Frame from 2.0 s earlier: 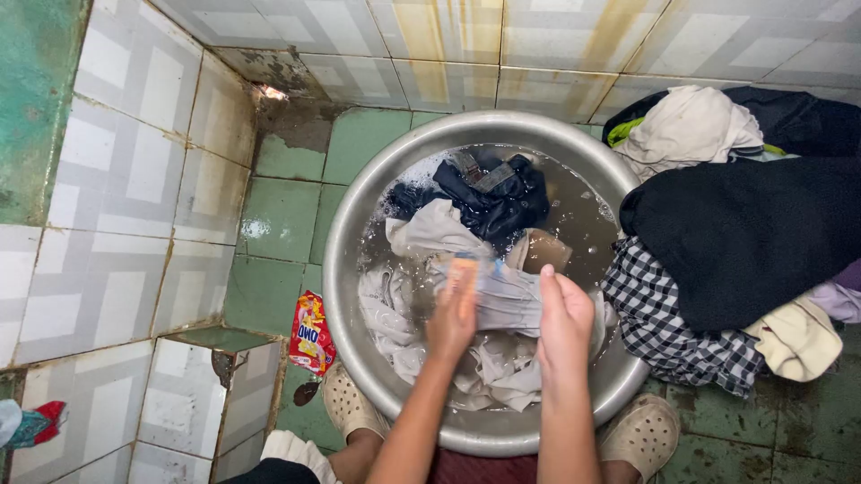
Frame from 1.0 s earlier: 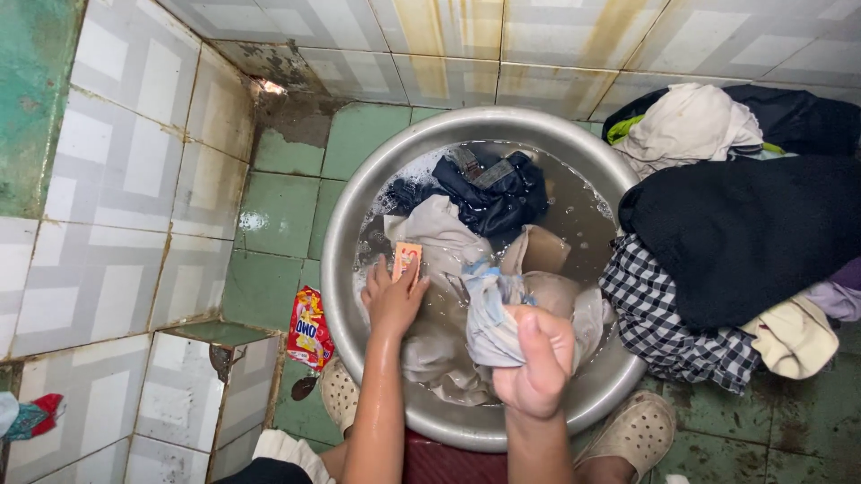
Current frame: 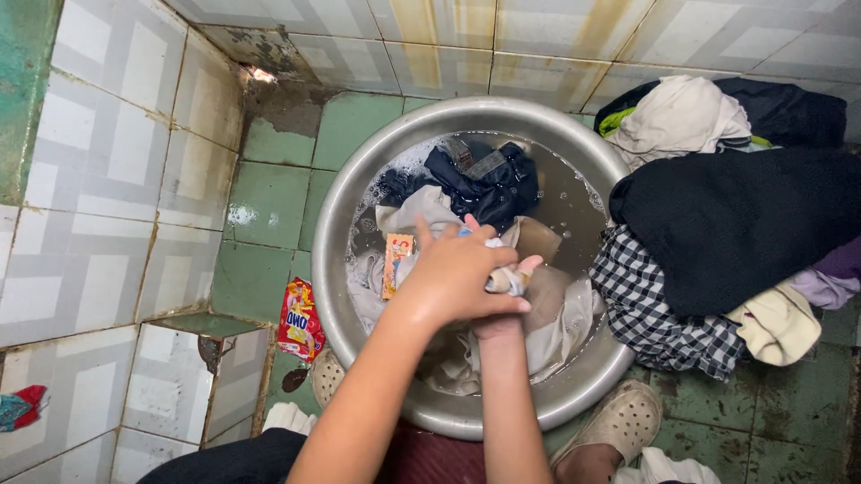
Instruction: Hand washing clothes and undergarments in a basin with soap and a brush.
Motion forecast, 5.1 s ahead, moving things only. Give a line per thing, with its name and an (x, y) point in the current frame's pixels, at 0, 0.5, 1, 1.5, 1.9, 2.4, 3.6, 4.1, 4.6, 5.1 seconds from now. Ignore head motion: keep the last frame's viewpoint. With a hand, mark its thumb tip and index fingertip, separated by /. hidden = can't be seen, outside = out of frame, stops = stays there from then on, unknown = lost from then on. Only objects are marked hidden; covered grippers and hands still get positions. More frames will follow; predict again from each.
blue patterned underwear: (500, 269) (524, 289) (505, 264) (497, 271) (498, 258) (553, 245) (821, 306) (809, 288) stops
left hand: (531, 322)/(531, 269) (455, 240)/(495, 223) (505, 253)/(490, 197) (495, 248)/(503, 270) (474, 238)/(483, 263) (533, 228)/(555, 186) (763, 293)/(824, 266) (599, 228)/(615, 192) (442, 311)/(435, 252) (432, 303)/(428, 265)
right hand: (541, 254)/(473, 219) (556, 269)/(560, 262) (511, 269)/(516, 242) (508, 258)/(511, 280) (512, 248)/(506, 267) (540, 262)/(604, 214) (854, 333)/outside (746, 276)/(741, 261) (475, 286)/(493, 270) (431, 359)/(436, 331)

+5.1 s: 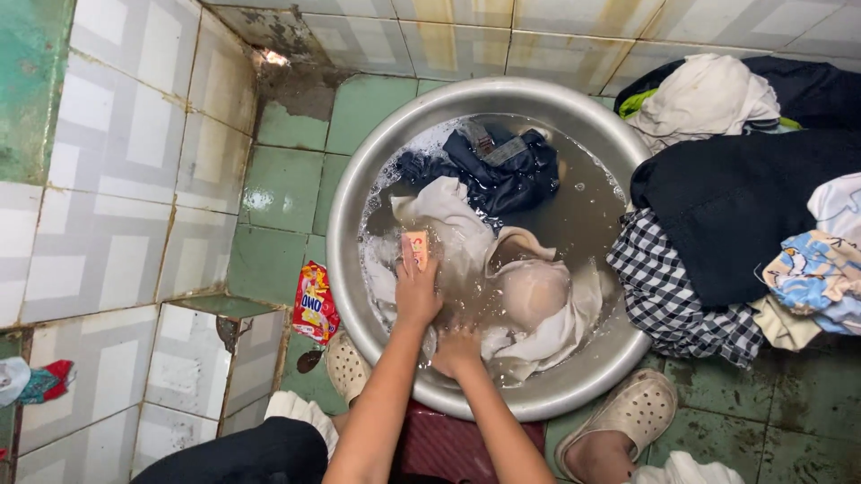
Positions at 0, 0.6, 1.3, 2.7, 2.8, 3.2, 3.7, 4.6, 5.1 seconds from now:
orange scrub brush: (416, 255) (460, 231) (446, 246) (479, 220) (485, 234) (502, 232) (506, 237) (479, 254) (511, 239)
small white sock: hidden hidden hidden (558, 135) (558, 135) (558, 135) (535, 172) (490, 247) (527, 264)
dark navy garment: (500, 171) (500, 171) (500, 171) (500, 171) (500, 171) (500, 171) (520, 162) (528, 198) (528, 198)
left hand: (439, 295)/(435, 258) (460, 251)/(459, 216) (451, 270)/(436, 225) (475, 247)/(466, 197) (488, 261)/(487, 210) (498, 266)/(509, 216) (507, 271)/(512, 214) (481, 284)/(478, 265) (516, 268)/(510, 223)
right hand: (437, 351)/(443, 323) (400, 370)/(395, 356) (547, 202)/(547, 195) (584, 243)/(575, 260) (597, 190)/(578, 201) (539, 172)/(548, 183) (535, 181)/(558, 144) (524, 243)/(531, 255) (533, 250)/(535, 248)

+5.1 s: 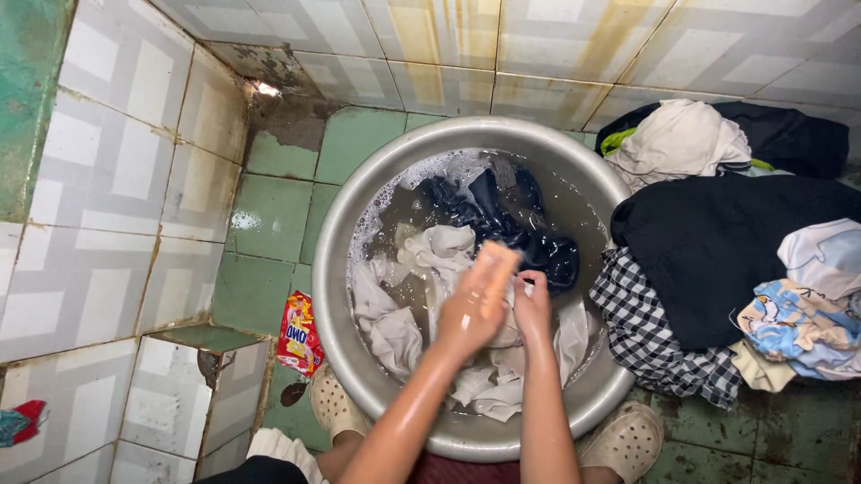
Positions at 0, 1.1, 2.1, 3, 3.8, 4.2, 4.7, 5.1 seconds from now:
orange scrub brush: (495, 276) (470, 287) (423, 281) (392, 276) (480, 301) (427, 274) (436, 278) (412, 270)
small white sock: (513, 296) hidden (480, 298) (474, 287) (496, 307) (467, 296) (467, 300) (507, 287)
left hand: (501, 302)/(495, 258) (474, 304)/(462, 271) (442, 290)/(422, 261) (410, 286)/(400, 257) (485, 320)/(488, 284) (445, 290)/(434, 261) (444, 296)/(426, 264) (430, 284)/(416, 255)
right hand: (519, 280)/(521, 278) (499, 260)/(494, 284) (502, 268)/(496, 286) (526, 263)/(521, 288) (514, 268)/(508, 293) (494, 267)/(483, 284) (493, 268)/(483, 288) (561, 271)/(552, 296)

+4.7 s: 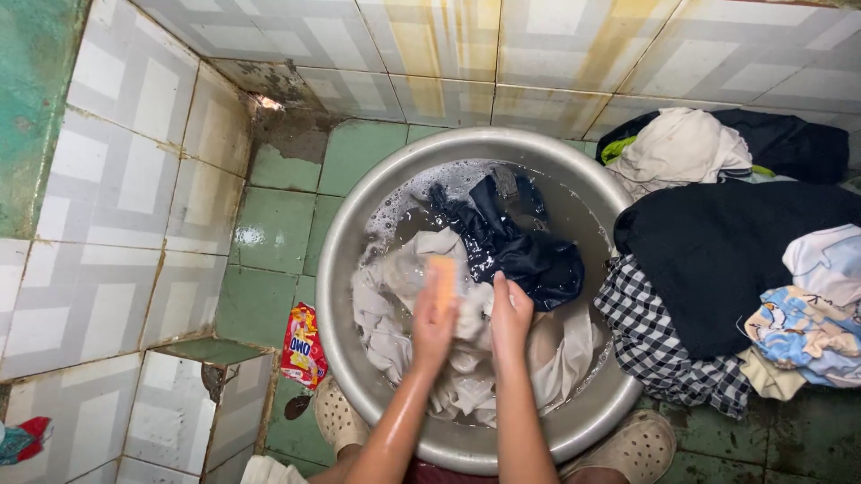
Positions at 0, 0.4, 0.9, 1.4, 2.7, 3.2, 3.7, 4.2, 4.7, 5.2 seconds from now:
orange scrub brush: (443, 284) (419, 277) (352, 275) (479, 304) (401, 286) (424, 278) (430, 289) (423, 284) (431, 287) (434, 288)
small white sock: (475, 305) (515, 291) (400, 318) (500, 323) (475, 297) (474, 299) stops
left hand: (451, 302)/(433, 270) (438, 290)/(423, 262) (364, 281)/(340, 262) (489, 321)/(481, 290) (418, 294)/(398, 270) (441, 287)/(425, 256) (445, 299)/(428, 267) (435, 294)/(414, 265) (448, 295)/(426, 266) (452, 298)/(435, 269)
right hand: (500, 273)/(491, 293) (567, 274)/(559, 299) (433, 297)/(434, 323) (511, 281)/(501, 286) (530, 272)/(525, 298) (513, 273)/(508, 303) (536, 273)/(524, 297) (529, 269)/(520, 295) (509, 276)/(503, 303) (520, 276)/(510, 302)

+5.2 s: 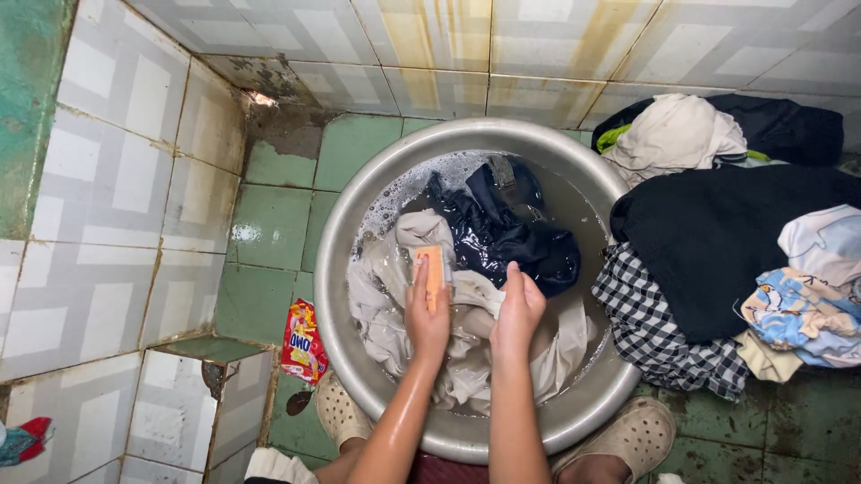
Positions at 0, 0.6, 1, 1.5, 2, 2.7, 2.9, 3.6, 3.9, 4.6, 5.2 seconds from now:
orange scrub brush: (430, 277) (470, 284) (463, 281) (470, 287) (475, 290) (397, 285) stops
small white sock: (476, 292) (493, 262) (488, 265) (493, 266) (498, 272) (444, 316) (458, 292) (485, 282) (478, 294) (481, 290) (614, 267)
left hand: (449, 289)/(432, 260) (477, 303)/(461, 271) (470, 297)/(450, 265) (476, 304)/(455, 270) (489, 313)/(477, 278) (458, 291)/(466, 272) (411, 265)/(462, 253) (519, 299)/(498, 273) (493, 284)/(477, 291) (478, 250)/(479, 263) (601, 269)/(609, 233)
right hand: (516, 265)/(506, 291) (498, 265)/(484, 275) (490, 265)/(477, 273) (495, 273)/(484, 275) (507, 265)/(493, 271) (458, 281)/(457, 315) (460, 270)/(448, 297) (518, 271)/(477, 264) (498, 283)/(477, 285) (494, 269)/(475, 271) (602, 271)/(660, 247)

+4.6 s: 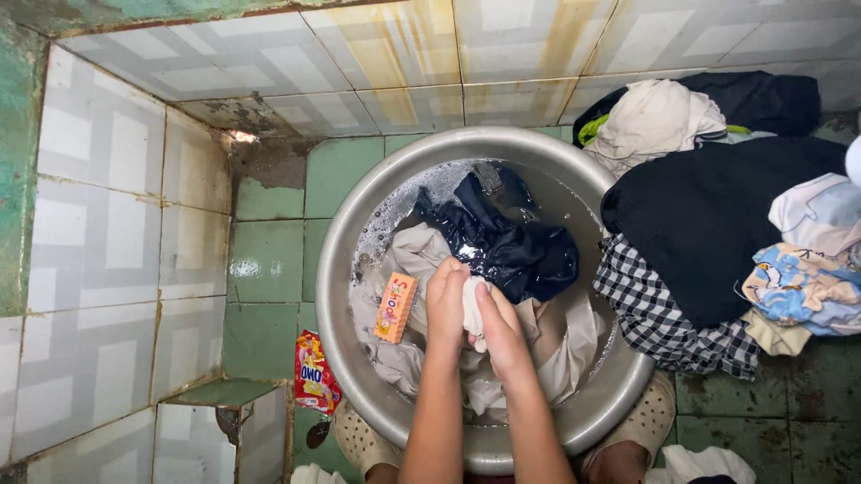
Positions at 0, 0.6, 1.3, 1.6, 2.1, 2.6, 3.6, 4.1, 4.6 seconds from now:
orange scrub brush: (394, 308) (394, 308) (394, 308) (394, 308) (394, 308) (394, 308) (406, 325) (425, 363) (434, 352)
small white sock: (474, 307) (597, 269) (810, 234) stops
dark navy garment: (509, 243) (509, 243) (509, 243) (509, 243) (509, 243) (492, 247) (491, 262) (499, 262) (514, 265)
light grey garment: (418, 254) (418, 254) (418, 254) (418, 254) (418, 254) (419, 264) (419, 295) stops
left hand: (465, 268)/(467, 281) (585, 275)/(588, 238) (498, 259)/(502, 244) (442, 278)/(426, 251) (459, 318)/(439, 285) (462, 319)/(443, 288) (419, 336)/(399, 304) (441, 366)/(437, 325) (445, 355)/(444, 312)
right hand: (483, 286)/(464, 290) (586, 277)/(638, 246) (773, 248)/outside (483, 267)/(490, 224) (483, 286)/(481, 239) (486, 272)/(494, 262) (512, 322)/(542, 296) (526, 327)/(547, 298) (454, 311)/(467, 294)

